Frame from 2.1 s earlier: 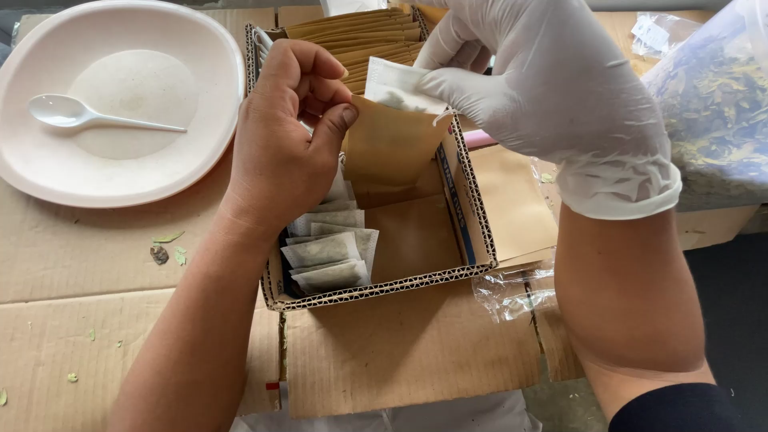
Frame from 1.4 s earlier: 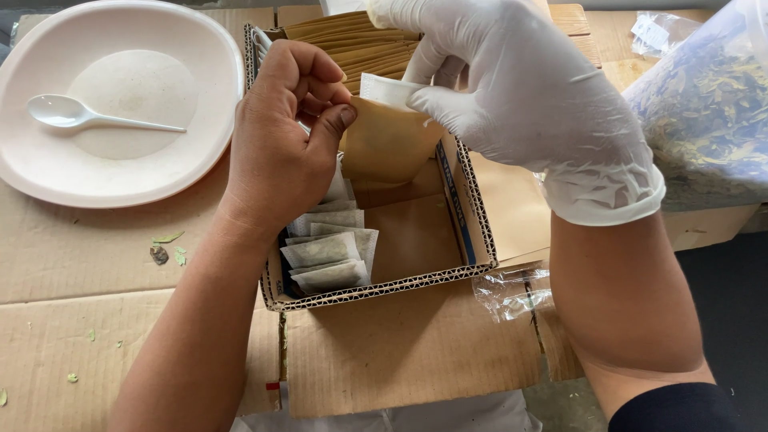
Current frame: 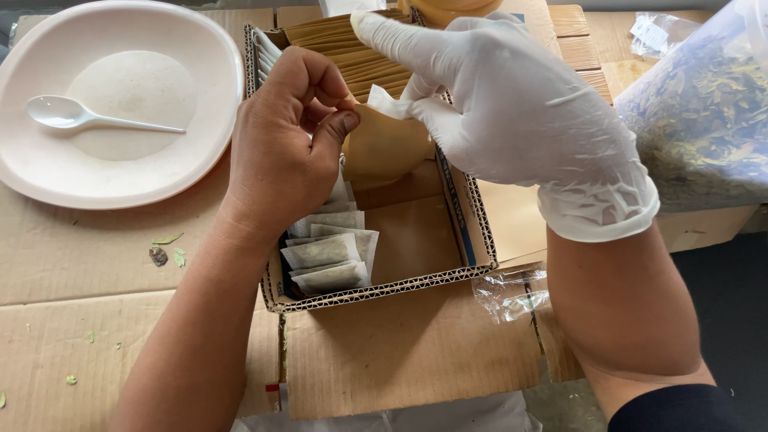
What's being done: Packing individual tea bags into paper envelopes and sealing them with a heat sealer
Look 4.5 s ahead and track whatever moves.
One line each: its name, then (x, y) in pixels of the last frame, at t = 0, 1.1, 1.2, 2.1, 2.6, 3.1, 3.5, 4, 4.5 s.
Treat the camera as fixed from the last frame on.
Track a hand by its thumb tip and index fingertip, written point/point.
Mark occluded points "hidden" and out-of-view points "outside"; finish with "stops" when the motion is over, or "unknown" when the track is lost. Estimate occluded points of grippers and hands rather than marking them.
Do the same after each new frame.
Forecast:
brown paper envelope: (386, 145) (379, 144) (377, 143) (371, 145) (372, 138) (371, 146) (372, 145) (372, 145) (378, 142)
left hand: (347, 119)/(333, 98) (350, 121)/(336, 97) (350, 117)/(336, 97) (349, 104)/(337, 96) (337, 97)/(317, 84) (342, 101)/(320, 89) (342, 103)/(317, 94) (338, 103)/(319, 94) (338, 103)/(364, 94)
right hand: (444, 98)/(359, 18) (425, 121)/(342, 43) (420, 125)/(346, 44) (431, 123)/(336, 44) (401, 107)/(338, 21) (410, 119)/(327, 42) (407, 117)/(329, 41) (411, 115)/(336, 32) (462, 105)/(396, 33)

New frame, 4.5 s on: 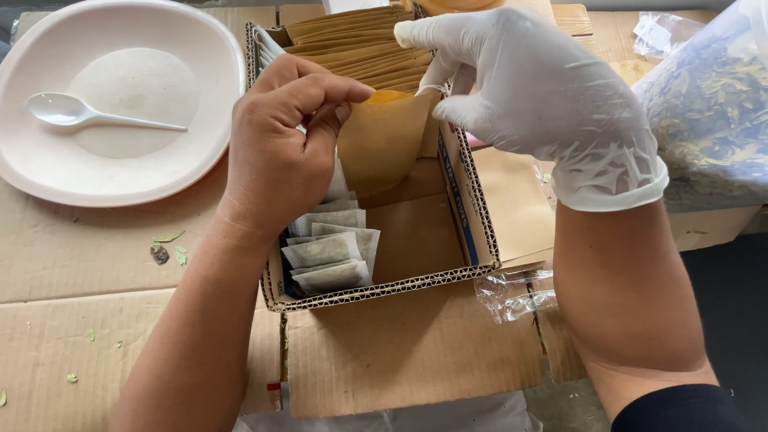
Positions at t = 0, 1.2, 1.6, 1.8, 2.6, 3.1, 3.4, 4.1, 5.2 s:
left hand: (341, 101)/(367, 92) (339, 112)/(348, 104) (340, 116)/(344, 99) (341, 113)/(342, 96) (340, 112)/(340, 93) (343, 115)/(340, 93) (345, 117)/(340, 96) (347, 119)/(345, 96) (352, 111)/(331, 84)
right hand: (465, 104)/(400, 31) (396, 80)/(373, 62) (394, 70)/(363, 37) (415, 50)/(395, 23) (449, 76)/(386, 50) (438, 107)/(347, 1) (429, 120)/(322, 6) (421, 120)/outside (408, 106)/(363, 50)

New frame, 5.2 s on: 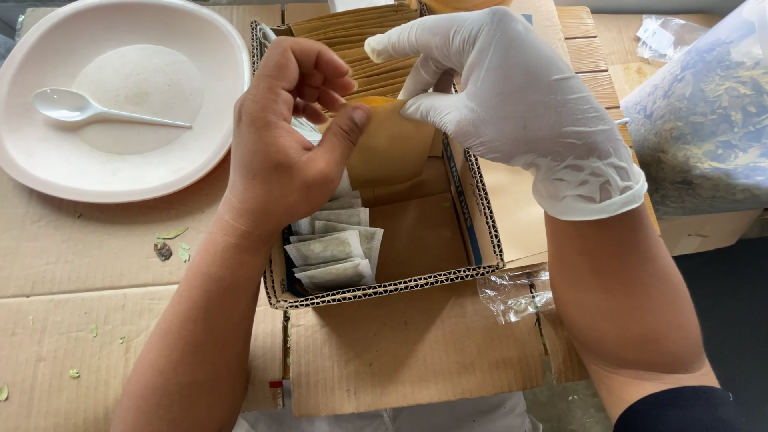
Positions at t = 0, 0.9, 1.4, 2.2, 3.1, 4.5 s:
left hand: (361, 110)/(340, 82) (368, 114)/(353, 93) (377, 113)/(339, 87) (369, 110)/(333, 83) (402, 166)/(391, 136) (391, 141)/(373, 112)
right hand: (416, 105)/(372, 49) (416, 115)/(377, 69) (410, 112)/(381, 80) (408, 114)/(388, 79) (428, 119)/(381, 103) (436, 113)/(401, 76)

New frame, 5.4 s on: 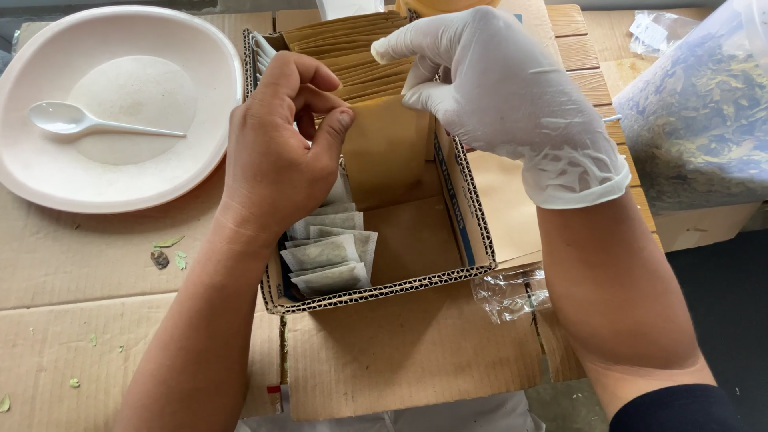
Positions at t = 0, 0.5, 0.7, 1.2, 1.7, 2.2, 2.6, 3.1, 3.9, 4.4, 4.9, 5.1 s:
brown paper envelope: (385, 143) (395, 113) (395, 113) (395, 113) (395, 113) (395, 113) (395, 113) (388, 123) (379, 135) (383, 145) stops
pink handheld heat sealer: hidden hidden hidden (505, 137) (542, 117) (535, 117) (581, 71) (461, 72) (425, 66) (415, 97) stops
left hand: (344, 113)/(327, 92) (351, 113)/(328, 83) (356, 108)/(336, 82) (458, 122)/(456, 89) (507, 120)/(505, 107) (545, 134)/(527, 115) (541, 118)/(552, 44) (428, 122)/(432, 16) (341, 122)/(333, 112) (350, 121)/(339, 113) (352, 115)/(344, 103) (352, 116)/(342, 105)
right hand: (417, 88)/(376, 52) (408, 86)/(379, 42) (418, 82)/(388, 31) (488, 83)/(474, 47) (552, 126)/(529, 84) (544, 167)/(531, 144) (595, 86)/(582, 52) (465, 127)/(457, 35) (415, 104)/(411, 30) (400, 130)/(395, 81) stops

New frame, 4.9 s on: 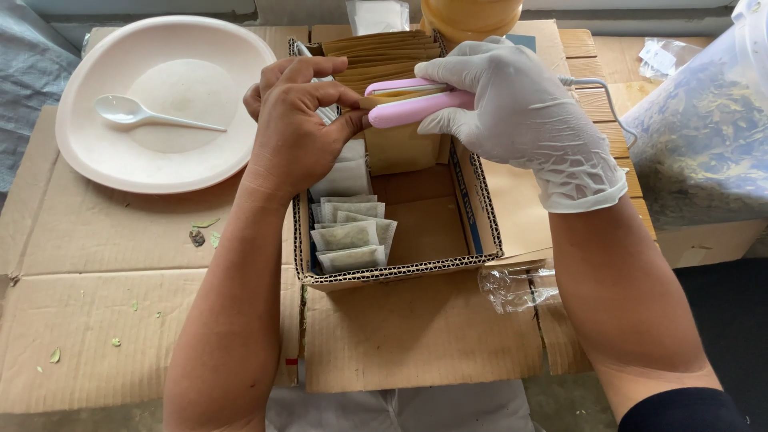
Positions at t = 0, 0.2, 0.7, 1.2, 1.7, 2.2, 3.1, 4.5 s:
right hand: (420, 132)/(415, 82) (417, 130)/(416, 85) (413, 127)/(417, 91) (415, 122)/(412, 90) (416, 124)/(414, 95) (417, 124)/(409, 87) (425, 118)/(406, 87) (417, 128)/(413, 98)

